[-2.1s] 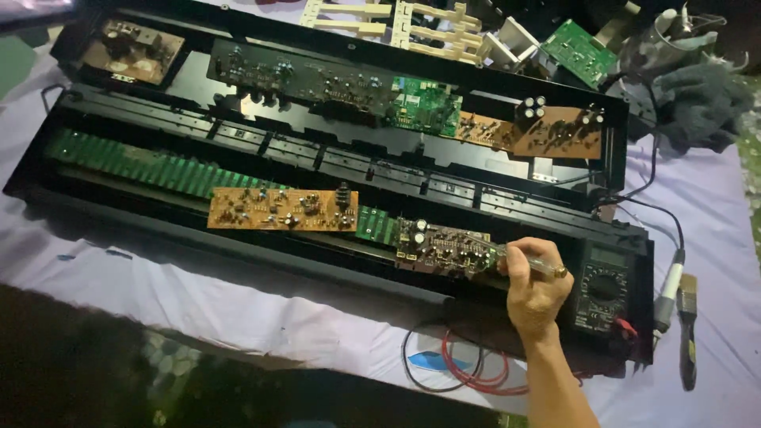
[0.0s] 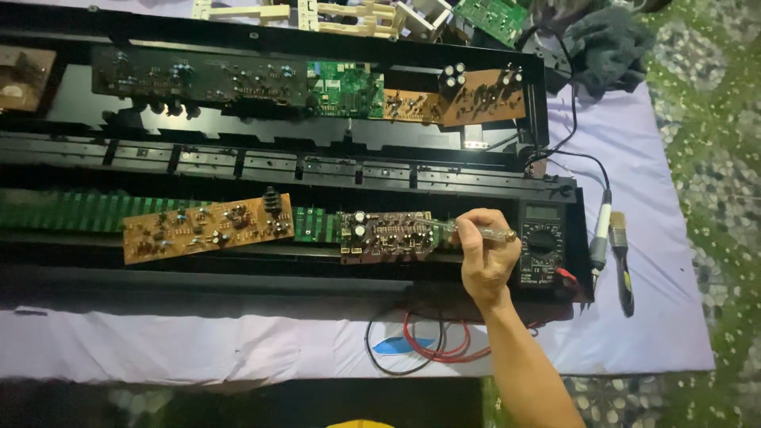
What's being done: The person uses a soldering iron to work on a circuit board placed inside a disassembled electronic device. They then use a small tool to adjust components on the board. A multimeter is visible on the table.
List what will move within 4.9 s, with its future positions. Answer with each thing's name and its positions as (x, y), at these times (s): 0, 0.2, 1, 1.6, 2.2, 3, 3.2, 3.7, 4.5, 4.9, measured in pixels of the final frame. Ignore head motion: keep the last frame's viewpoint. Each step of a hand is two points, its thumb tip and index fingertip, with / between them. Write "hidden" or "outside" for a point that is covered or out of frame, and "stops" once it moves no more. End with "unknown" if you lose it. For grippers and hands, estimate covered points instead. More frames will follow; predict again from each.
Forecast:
small clear-handled screwdriver: (476, 231) (477, 231) (479, 223) (473, 218) stops
right hand: (464, 217)/(459, 222) (462, 218)/(460, 224) (472, 207)/(459, 218) (465, 199)/(454, 209) (452, 208)/(447, 215) (454, 206)/(448, 213) (451, 208)/(444, 215) (456, 205)/(446, 213) stops

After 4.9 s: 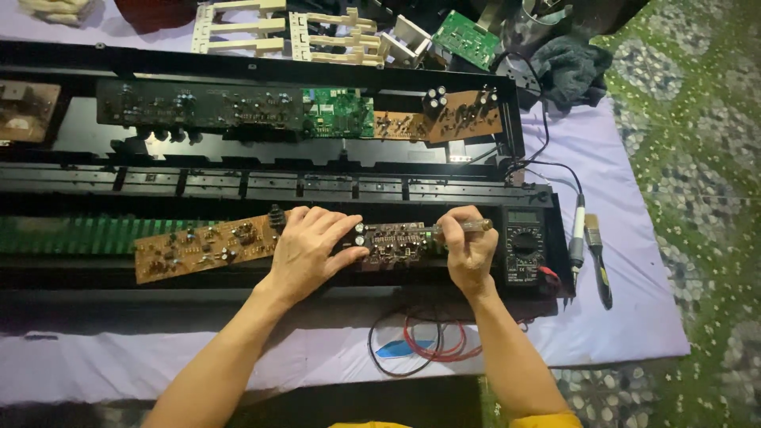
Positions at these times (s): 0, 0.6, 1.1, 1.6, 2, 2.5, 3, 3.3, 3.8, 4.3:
small clear-handled screwdriver: (460, 227) (459, 235) (452, 242) (447, 238) (444, 244) (450, 246) (445, 243) (461, 233) stops
right hand: (447, 215)/(441, 224) (434, 225)/(431, 231) (434, 229)/(432, 235) (432, 226)/(431, 231) (426, 232)/(425, 237) (432, 232)/(429, 240) (431, 230)/(430, 238) (451, 219)/(447, 229) stops

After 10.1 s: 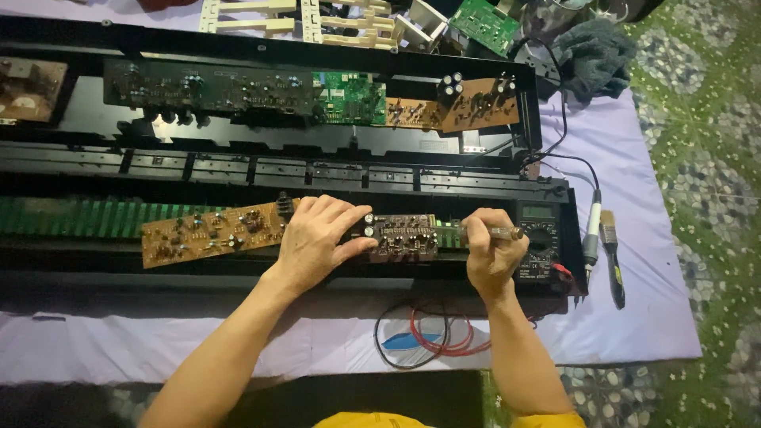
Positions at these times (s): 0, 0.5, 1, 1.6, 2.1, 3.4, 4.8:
small clear-handled screwdriver: (484, 231) (476, 229) (480, 228) (482, 217) (479, 228) (465, 232) (476, 233)
right hand: (471, 214)/(464, 226) (463, 214)/(460, 226) (468, 213)/(464, 223) (467, 206)/(463, 218) (461, 215)/(458, 225) (448, 220)/(445, 224) (460, 224)/(456, 228)

